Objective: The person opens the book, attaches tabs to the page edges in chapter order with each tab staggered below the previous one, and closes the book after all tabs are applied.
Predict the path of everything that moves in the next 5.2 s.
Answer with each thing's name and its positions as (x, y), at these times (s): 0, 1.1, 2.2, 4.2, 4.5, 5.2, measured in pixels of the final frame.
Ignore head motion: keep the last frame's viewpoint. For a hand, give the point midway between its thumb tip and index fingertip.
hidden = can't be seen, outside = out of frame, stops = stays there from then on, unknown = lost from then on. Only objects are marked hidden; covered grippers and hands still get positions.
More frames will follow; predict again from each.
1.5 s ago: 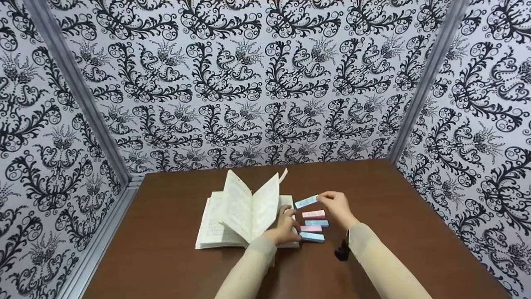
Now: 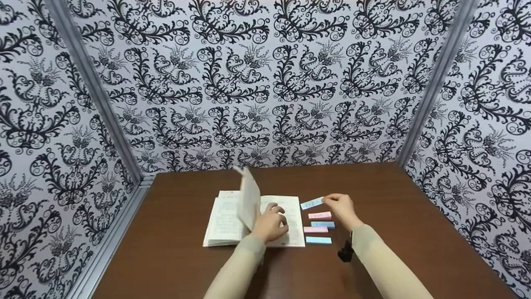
left hand: (287, 229) (278, 217) (293, 214) (296, 222) unknown
right hand: (324, 202) (318, 208) (316, 212) (322, 212) (327, 211) (331, 210)

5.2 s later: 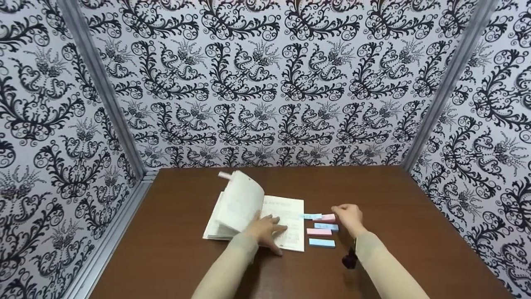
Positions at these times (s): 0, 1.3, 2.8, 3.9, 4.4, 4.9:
blue sticky tab: (312, 216) (312, 216) (312, 216) (306, 194) (291, 178) (280, 174)
left hand: (286, 242) (290, 238) (286, 237) (287, 216) (283, 212) (273, 227)
right hand: (335, 213) (304, 256) (307, 246) (285, 239) stops

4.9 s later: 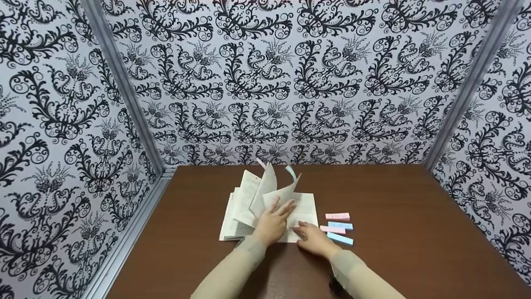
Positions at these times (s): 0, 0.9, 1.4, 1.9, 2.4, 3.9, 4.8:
blue sticky tab: (291, 172) (227, 182) (224, 201) stops
left hand: (286, 225) (275, 223) (275, 222) (279, 221) (278, 221) (282, 211) (283, 215)
right hand: (297, 238) (297, 237) (297, 238) (297, 238) (285, 236) stops

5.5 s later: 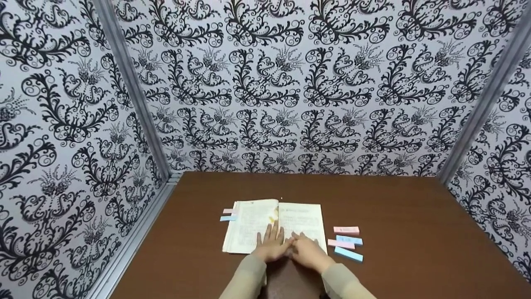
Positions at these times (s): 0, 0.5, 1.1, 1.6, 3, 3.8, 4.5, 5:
pink sticky tab pad: (346, 229) (346, 229) (346, 229) (346, 229) (344, 228) (346, 229) (343, 226) (338, 220)
right hand: (288, 250) (291, 253) (290, 255) (291, 253) (350, 234) (362, 236) stops

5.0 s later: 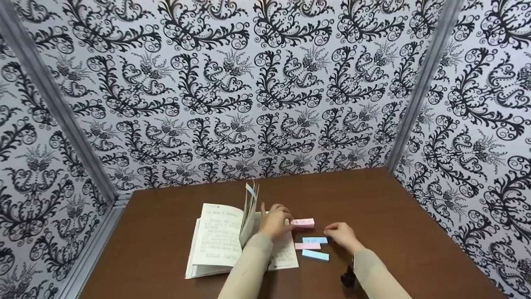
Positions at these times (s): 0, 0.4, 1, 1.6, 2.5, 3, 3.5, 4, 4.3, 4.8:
pink sticky tab pad: (302, 223) (290, 222) (280, 222) stops
pink sticky tab: hidden hidden hidden hidden hidden hidden hidden hidden (276, 217) (287, 212)
left hand: (294, 228) (282, 228) (273, 226) stops
right hand: (327, 234) (315, 224) (299, 219) (293, 217) (285, 218) (285, 218) (286, 219) (286, 219) (289, 214) (298, 210)

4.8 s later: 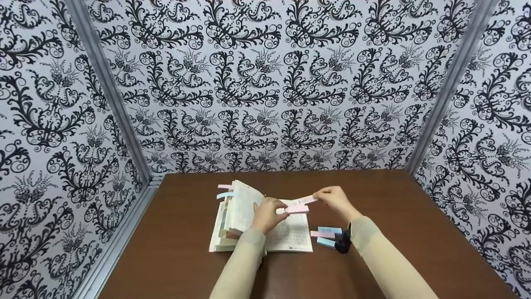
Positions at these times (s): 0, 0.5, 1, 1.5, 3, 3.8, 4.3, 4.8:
pink sticky tab pad: (297, 209) (311, 218) (322, 230) hidden (326, 250) stops
pink sticky tab: (305, 200) (315, 201) (320, 207) (325, 210) (321, 216) (317, 222) stops
left hand: (290, 214) (304, 222) (312, 232) unknown
right hand: (316, 199) (326, 201) (332, 207) (337, 210) (333, 216) (326, 223) stops

